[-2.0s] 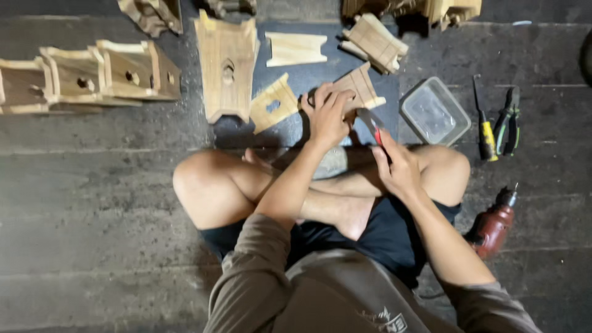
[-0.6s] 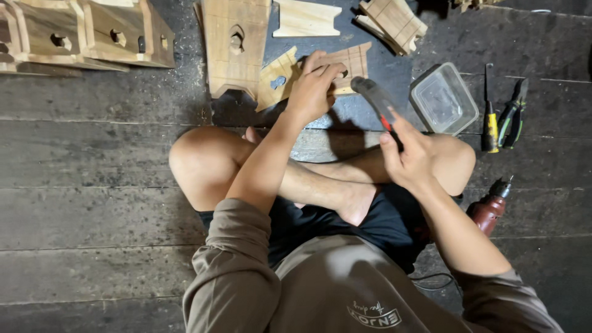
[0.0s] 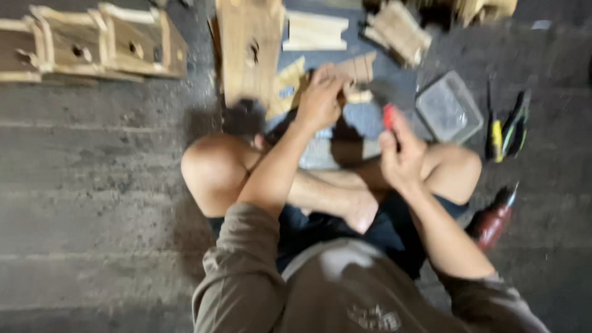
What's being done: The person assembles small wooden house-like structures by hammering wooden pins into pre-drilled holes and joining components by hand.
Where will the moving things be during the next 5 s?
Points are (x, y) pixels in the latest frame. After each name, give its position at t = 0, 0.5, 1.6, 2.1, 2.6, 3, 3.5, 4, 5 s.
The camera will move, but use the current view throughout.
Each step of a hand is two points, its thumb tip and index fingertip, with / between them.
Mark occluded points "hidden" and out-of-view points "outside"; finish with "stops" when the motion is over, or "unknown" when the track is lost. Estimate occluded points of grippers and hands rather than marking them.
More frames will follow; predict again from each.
claw hammer with red and black handle: (388, 116) (372, 115) (406, 100) (389, 95) stops
partly built wooden house with brown keyhole panel: (352, 78) (356, 77) (345, 76) (368, 128) (354, 147) (338, 141) (330, 141) (336, 140) (347, 139)
left hand: (339, 101)/(349, 79) (343, 104)/(352, 79) (341, 102)/(341, 78) (362, 146)/(357, 131) (372, 174)/(331, 134) (347, 156)/(303, 108) (352, 172)/(336, 122) (339, 164)/(334, 134) (351, 160)/(330, 126)
right hand: (387, 132)/(390, 111) (375, 132)/(376, 116) (405, 116)/(411, 99) (373, 150)/(394, 125) (355, 163)/(380, 138) (378, 116)/(379, 102) (267, 81)/(313, 66) (243, 5)/(251, 11) outside/(517, 18)

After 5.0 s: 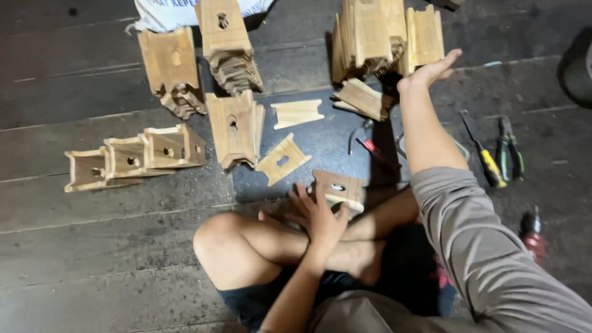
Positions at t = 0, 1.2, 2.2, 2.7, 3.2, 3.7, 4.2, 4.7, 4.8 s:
partly built wooden house with brown keyhole panel: (338, 191) (320, 189) (319, 181) (286, 168) (296, 174) (342, 159) (337, 173) (336, 157) (338, 150)
plain pale wooden panel: (297, 114) (297, 114) (331, 116) (349, 162) (344, 178) (351, 182) (347, 206) stops
left hand: (345, 208)/(320, 182) (360, 210)/(342, 179) (350, 207)/(335, 186) (311, 195)/(282, 165) (297, 206)/(279, 165) (329, 192)/(346, 151) (327, 198)/(335, 163) (331, 218)/(317, 178) (323, 216)/(324, 188)
right hand: (459, 52)/(453, 71) (291, 170)/(278, 140) (340, 129)/(342, 120) (360, 176)/(355, 164) (353, 191)/(350, 169) (355, 185)/(375, 145) (349, 185)/(350, 157) (355, 169)/(359, 162) (357, 163)/(362, 158)

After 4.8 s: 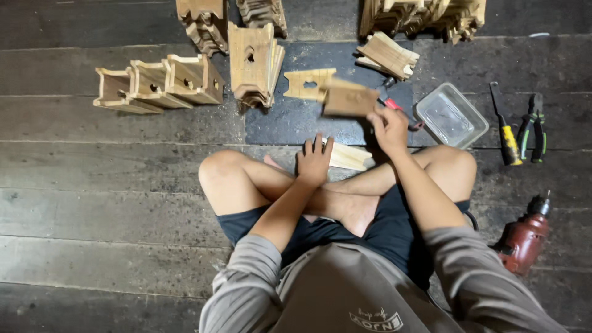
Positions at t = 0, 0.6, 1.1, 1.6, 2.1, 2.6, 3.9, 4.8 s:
partly built wooden house with brown keyhole panel: (351, 100) (360, 94) (345, 105) (345, 109) (345, 110) (351, 115) stops
plain pale wooden panel: (347, 156) (351, 131) (345, 124) (345, 128) hidden hidden hidden hidden
left hand: (326, 167)/(332, 139) (337, 137)/(334, 135) (324, 128)/(315, 114) (324, 128)/(316, 118) (322, 127)/(315, 120) (328, 131)/(320, 127) (328, 131)/(321, 126) (350, 139)/(348, 120)
right hand: (368, 115)/(373, 111) (379, 111)/(384, 106) (367, 122)/(368, 118) (368, 126)/(368, 118) (371, 127)/(368, 113) (376, 132)/(378, 123) (379, 128)/(377, 121) (375, 131)/(376, 127)

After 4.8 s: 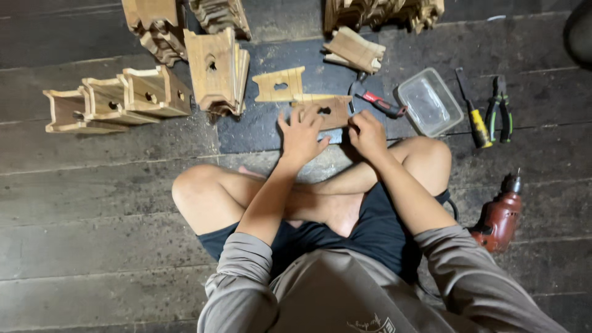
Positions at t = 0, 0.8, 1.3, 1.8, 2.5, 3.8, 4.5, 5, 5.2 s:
claw hammer with red and black handle: (372, 98) (372, 98) (372, 98) (372, 98) (372, 98) (372, 98) (372, 98) (368, 97) (382, 83)
right hand: (350, 129)/(351, 124) (352, 129)/(352, 124) (352, 126)/(353, 120) (415, 102)/(424, 102) (412, 108)/(411, 103) (349, 121)/(349, 122) (343, 122)/(346, 123) (375, 108)/(373, 95) (382, 92)/(381, 89)

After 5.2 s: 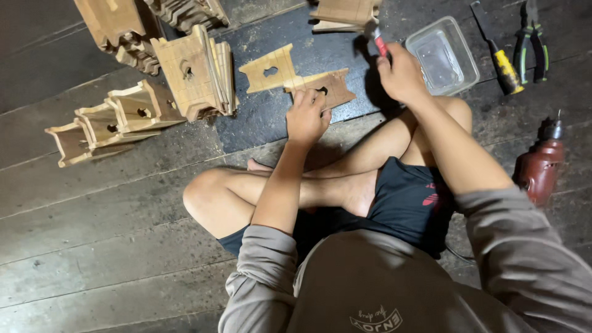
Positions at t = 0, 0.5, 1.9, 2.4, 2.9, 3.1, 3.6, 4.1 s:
claw hammer with red and black handle: (381, 46) (365, 105) (362, 116) (368, 112) (372, 74) (361, 74) (364, 78) (364, 78)
left hand: (326, 112)/(323, 98) (327, 114)/(320, 111) (328, 114)/(324, 104) (327, 114)/(323, 104) (310, 135)/(302, 110) (306, 129)/(295, 115) (309, 127)/(300, 125) (311, 128)/(301, 126)
right hand: (382, 58)/(381, 53) (365, 120)/(366, 99) (360, 130)/(362, 111) (365, 129)/(369, 107) (373, 92)/(373, 72) (372, 82)/(375, 77) (418, 56)/(422, 54) (410, 55)/(412, 53)

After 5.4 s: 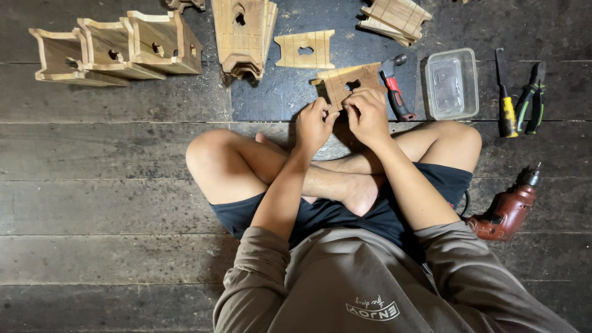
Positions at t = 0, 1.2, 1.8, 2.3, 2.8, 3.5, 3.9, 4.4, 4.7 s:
claw hammer with red and black handle: (392, 85) (405, 78) (371, 114) (393, 114) (368, 117) (369, 120) (370, 116) (406, 114) (411, 93)
left hand: (337, 115)/(328, 110) (336, 115)/(328, 112) (336, 114)/(326, 111) (337, 115)/(326, 112) (337, 114)/(327, 113) (333, 113)/(325, 115) (331, 113)/(325, 116) (336, 113)/(325, 112) (341, 109)/(346, 97)
right hand: (348, 104)/(346, 106) (401, 94)/(409, 84) (372, 130)/(371, 108) (390, 132)/(399, 105) (368, 132)/(370, 113) (372, 134)/(371, 118) (372, 130)/(370, 114) (404, 132)/(414, 112) (398, 110)/(415, 85)

